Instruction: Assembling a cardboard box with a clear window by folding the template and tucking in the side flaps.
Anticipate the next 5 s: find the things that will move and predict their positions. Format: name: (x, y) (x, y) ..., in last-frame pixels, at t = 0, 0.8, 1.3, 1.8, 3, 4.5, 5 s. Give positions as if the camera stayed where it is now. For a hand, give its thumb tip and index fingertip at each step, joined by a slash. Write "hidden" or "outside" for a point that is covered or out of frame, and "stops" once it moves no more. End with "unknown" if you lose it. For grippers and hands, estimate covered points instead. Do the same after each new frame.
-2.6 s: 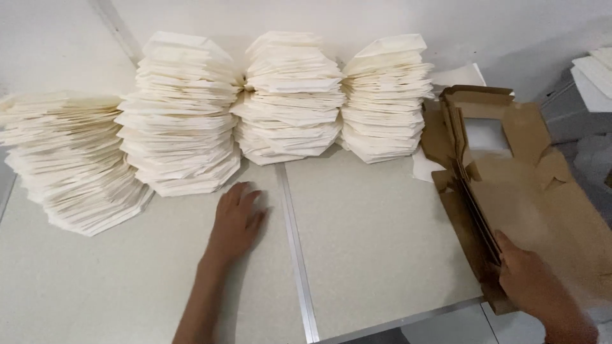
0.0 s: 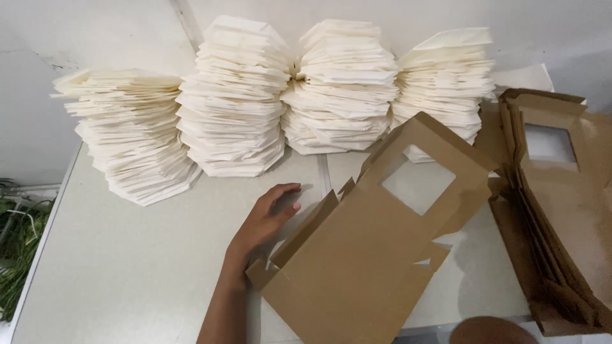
brown cardboard box template with clear window: hidden (375, 239) (374, 226) (372, 229) (371, 237) (365, 233) (368, 225)
left hand: (299, 204)/(300, 184) (276, 216)/(282, 198) (303, 232)/(298, 201) (312, 241)/(295, 196) (321, 251)/(293, 192) (305, 314)/(295, 267) (319, 321)/(309, 284)

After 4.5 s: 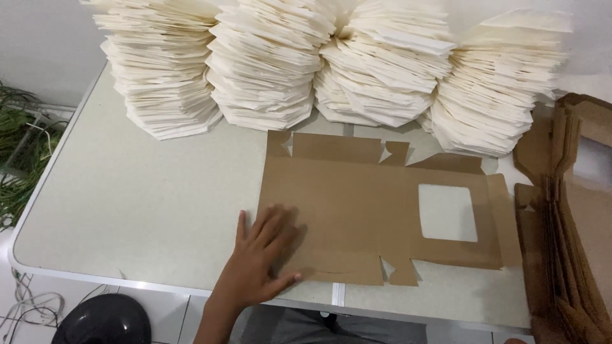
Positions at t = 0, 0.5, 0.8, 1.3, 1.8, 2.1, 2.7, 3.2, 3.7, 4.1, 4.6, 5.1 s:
brown cardboard box template with clear window: (381, 208) (384, 201) (383, 198) (378, 196) (383, 190) (382, 192) (381, 191) (380, 193) (383, 196) (391, 204) (383, 194) (376, 182)
left hand: (304, 274)/(302, 227) (315, 284)/(312, 247) (321, 259)/(329, 263) (315, 237)/(328, 233) (337, 225)/(345, 221) (335, 230)/(347, 229) (333, 232)/(351, 232) (335, 236)/(350, 235) (348, 234)/(354, 217) (338, 200)/(342, 165) (348, 227)/(358, 188) (342, 229)/(334, 241)

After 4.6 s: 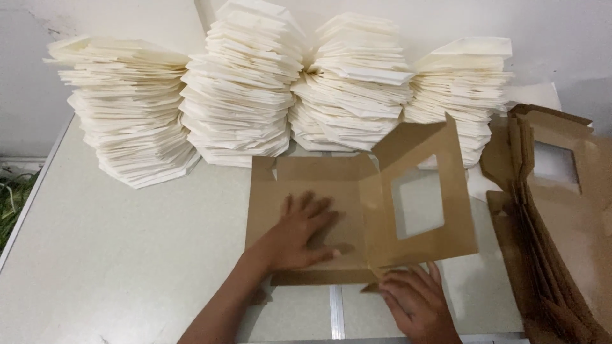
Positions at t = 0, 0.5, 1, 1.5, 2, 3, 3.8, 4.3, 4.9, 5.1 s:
brown cardboard box template with clear window: (368, 218) (360, 207) (344, 201) (350, 201) (419, 196) (404, 196) (373, 197) (355, 204) (354, 210) (351, 211)
left hand: (338, 256)/(343, 214) (333, 259)/(327, 271) (333, 257)/(327, 270) (332, 242)/(317, 254) (326, 275)/(336, 243) (332, 246)/(323, 254) (337, 258)/(345, 269) (359, 263)/(378, 264) (327, 243)/(329, 220) (270, 181)/(273, 169)
right hand: (382, 288)/(384, 288) (379, 266)/(382, 263) (355, 266)/(348, 264) (375, 254)/(363, 255) (420, 250)/(417, 253) (416, 251)/(410, 252) (404, 259)/(400, 259) (402, 257)/(406, 247) (382, 276)/(417, 231) (383, 271)/(420, 232)

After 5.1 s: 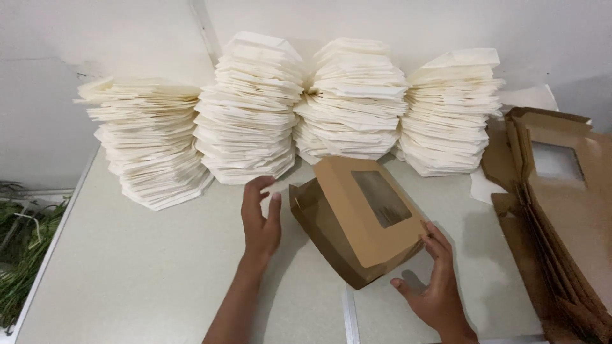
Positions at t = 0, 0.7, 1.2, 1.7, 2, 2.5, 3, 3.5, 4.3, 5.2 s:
brown cardboard box template with clear window: (356, 220) (342, 236) (341, 242) (340, 225) (329, 213) (333, 216) (333, 209) (318, 209) (317, 209) (322, 214)
left hand: (276, 194)/(279, 183) (262, 191)/(277, 181) (270, 212)/(315, 192) (293, 224)/(315, 188) (269, 193)/(299, 177) (263, 186)/(303, 178) (281, 201)/(274, 172) (265, 190)/(243, 181) (353, 236)/(369, 220) (351, 235)/(372, 223)
right hand: (391, 277)/(423, 236) (399, 196)/(393, 191) (369, 200)/(374, 211) (384, 200)/(373, 196) (392, 191)/(374, 185) (380, 198)/(374, 179) (400, 180)/(382, 175) (378, 196)/(368, 184) (371, 193)/(364, 177) (369, 212)/(360, 197)

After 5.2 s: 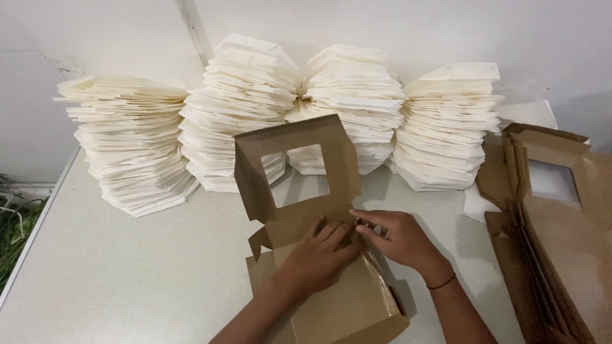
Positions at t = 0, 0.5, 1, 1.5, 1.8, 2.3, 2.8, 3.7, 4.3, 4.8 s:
brown cardboard box template with clear window: (311, 229) (314, 232) (321, 239) (319, 244) (320, 246) (320, 251) (316, 255) (345, 216) (356, 227) (337, 223)
left hand: (340, 252)/(362, 241) (341, 254)/(358, 240) (329, 249)/(335, 247) (279, 207)/(258, 178) (266, 209)/(271, 186) (263, 211)/(266, 192) (279, 209)/(274, 179) (276, 210)/(281, 190) (311, 269)/(306, 261) (303, 247)/(285, 253)
right hand: (359, 229)/(351, 212) (365, 236)/(353, 221) (370, 241)/(359, 226) (364, 243)/(378, 237) (367, 245)/(379, 257) (352, 236)/(357, 227) (367, 229)/(358, 209) (382, 200)/(369, 200) (380, 206)/(368, 199) (397, 204)/(371, 190)

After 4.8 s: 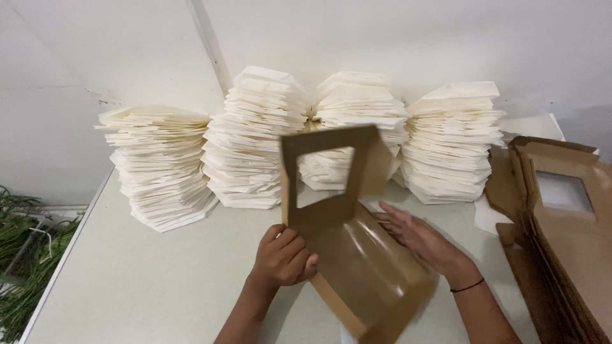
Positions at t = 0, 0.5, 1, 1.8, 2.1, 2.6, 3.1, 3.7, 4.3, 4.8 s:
brown cardboard box template with clear window: (346, 234) (338, 221) (336, 222) (335, 221) (338, 222) (343, 218) (340, 229) (346, 235) stops
left hand: (315, 255)/(298, 262) (352, 259)/(328, 272) (336, 263)/(334, 258) (321, 266)/(347, 266) (339, 264)/(363, 263) (355, 277)/(382, 262) (340, 298)/(364, 278) (317, 291)/(322, 290) (301, 274)/(311, 282) (303, 275)/(309, 280)
right hand: (403, 215)/(378, 203) (364, 296)/(350, 266) (377, 272)/(379, 279) (372, 269)/(369, 275) (368, 272)/(373, 282) (388, 270)/(382, 274) (384, 245)/(375, 231) (384, 207)/(373, 193) (381, 222)/(376, 204) (377, 224)/(375, 207)

